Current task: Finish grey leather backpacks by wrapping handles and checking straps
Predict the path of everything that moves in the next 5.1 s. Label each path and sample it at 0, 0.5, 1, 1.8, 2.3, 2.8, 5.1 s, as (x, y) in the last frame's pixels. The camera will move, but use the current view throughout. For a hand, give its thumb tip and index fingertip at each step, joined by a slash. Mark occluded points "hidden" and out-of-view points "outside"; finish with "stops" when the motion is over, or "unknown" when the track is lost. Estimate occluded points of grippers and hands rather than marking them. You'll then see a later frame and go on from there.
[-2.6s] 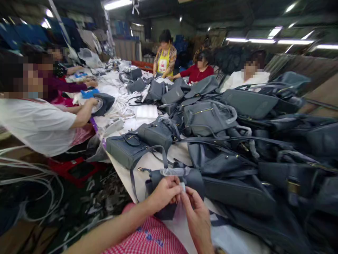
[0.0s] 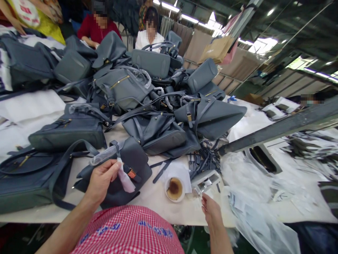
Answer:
grey leather backpack: (117, 173) (118, 172) (124, 172) (130, 175) (130, 176) (131, 176) (92, 125)
translucent white protective wrap: (125, 179) (126, 177) (123, 178) (122, 186) (119, 202) (122, 199) outside
left hand: (122, 164)/(120, 169) (121, 162)/(120, 168) (121, 165)/(122, 170) (119, 177)/(113, 167) (118, 177)/(120, 176) (120, 178)/(112, 182) unknown

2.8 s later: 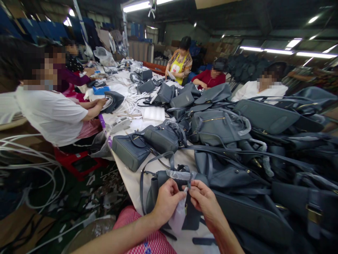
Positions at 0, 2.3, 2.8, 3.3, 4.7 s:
grey leather backpack: (178, 199) (178, 138) (179, 91) stops
translucent white protective wrap: (178, 214) (167, 105) hidden hidden hidden
right hand: (187, 188)/(189, 185) (179, 115)/(176, 110) (203, 120)/(202, 120) unknown

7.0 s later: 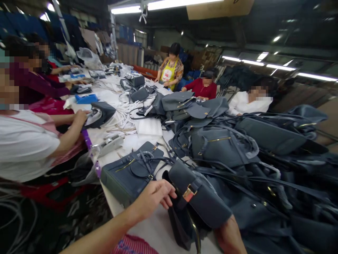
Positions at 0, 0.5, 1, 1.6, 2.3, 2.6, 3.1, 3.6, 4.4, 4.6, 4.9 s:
grey leather backpack: (196, 205) (201, 208) (213, 215) (206, 219) (206, 225) (207, 226) (209, 227) (201, 219) (196, 216) (195, 215) (190, 213)
left hand: (174, 187)/(176, 196) (200, 212)/(196, 213) (210, 231)/(207, 228) (188, 222)/(193, 226) (191, 238)/(194, 235) (192, 238)/(184, 233) (199, 223)/(194, 223) (186, 214)/(189, 222) (181, 215)/(181, 212) (183, 216)/(184, 221) (176, 214)/(177, 214)
right hand: (213, 201)/(210, 194) (219, 211)/(212, 203) (225, 250)/(213, 234) (218, 230)/(210, 216) (209, 235)/(203, 229) (209, 233)/(202, 228) (205, 234)/(197, 225) (201, 227)/(189, 221) (193, 226)/(182, 220) (193, 225)/(183, 220) (190, 224)/(178, 219)

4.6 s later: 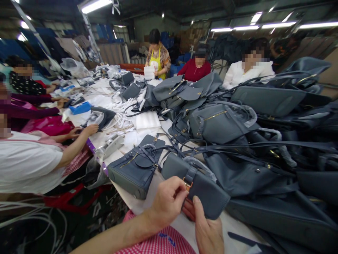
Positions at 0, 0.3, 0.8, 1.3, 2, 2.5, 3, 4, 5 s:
grey leather backpack: (194, 188) (190, 188) (186, 188) (183, 187) (184, 183) (187, 182) (185, 183) (185, 185) (195, 184)
left hand: (183, 191)/(184, 195) (177, 191)/(178, 191) (177, 191)/(181, 199) (171, 190)/(176, 197) (170, 202)/(177, 217) (165, 196)/(171, 198) (176, 193)/(177, 196) (163, 201)/(166, 199) (137, 203)/(137, 204)
right hand: (193, 196)/(185, 196) (189, 196)/(181, 195) (186, 195)/(179, 195) (181, 197)/(175, 196) (183, 191)/(179, 195) (187, 187)/(183, 190) (185, 189)/(181, 192) (184, 190)/(182, 193) (205, 185)/(208, 189)

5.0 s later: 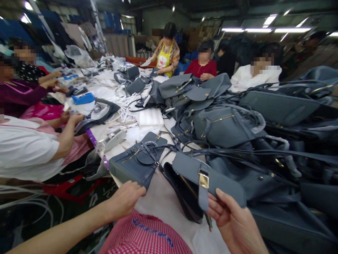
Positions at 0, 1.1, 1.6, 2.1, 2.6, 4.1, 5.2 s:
left hand: (138, 200)/(138, 201) (183, 179)/(187, 181) (168, 187)/(172, 184) (172, 191)/(173, 193) (159, 195)/(164, 199) (228, 233)/(222, 243) (229, 231)/(226, 232)
right hand: (213, 190)/(215, 193) (185, 193)/(181, 193) (189, 190)/(181, 185) (188, 192)/(184, 189) (184, 190)/(179, 187) (227, 243)/(221, 236) (222, 243)/(218, 243)

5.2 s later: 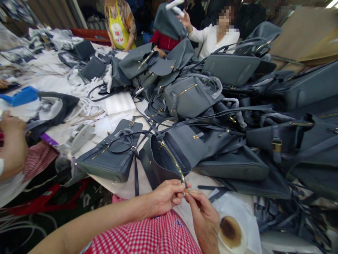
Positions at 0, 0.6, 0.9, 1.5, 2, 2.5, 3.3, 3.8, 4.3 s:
left hand: (190, 187)/(190, 188) (190, 185)/(190, 186) (189, 185)/(190, 186) (185, 184)/(189, 187) (185, 188)/(181, 191) (173, 194)/(176, 193) (166, 190)/(169, 193) (166, 195)/(168, 200) (168, 195)/(171, 197)
right hand: (187, 197)/(185, 197) (187, 192)/(186, 196) (187, 190)/(186, 194) (186, 206)/(188, 217) (190, 187)/(184, 196) (177, 184)/(181, 193) (172, 187)/(175, 196) stops

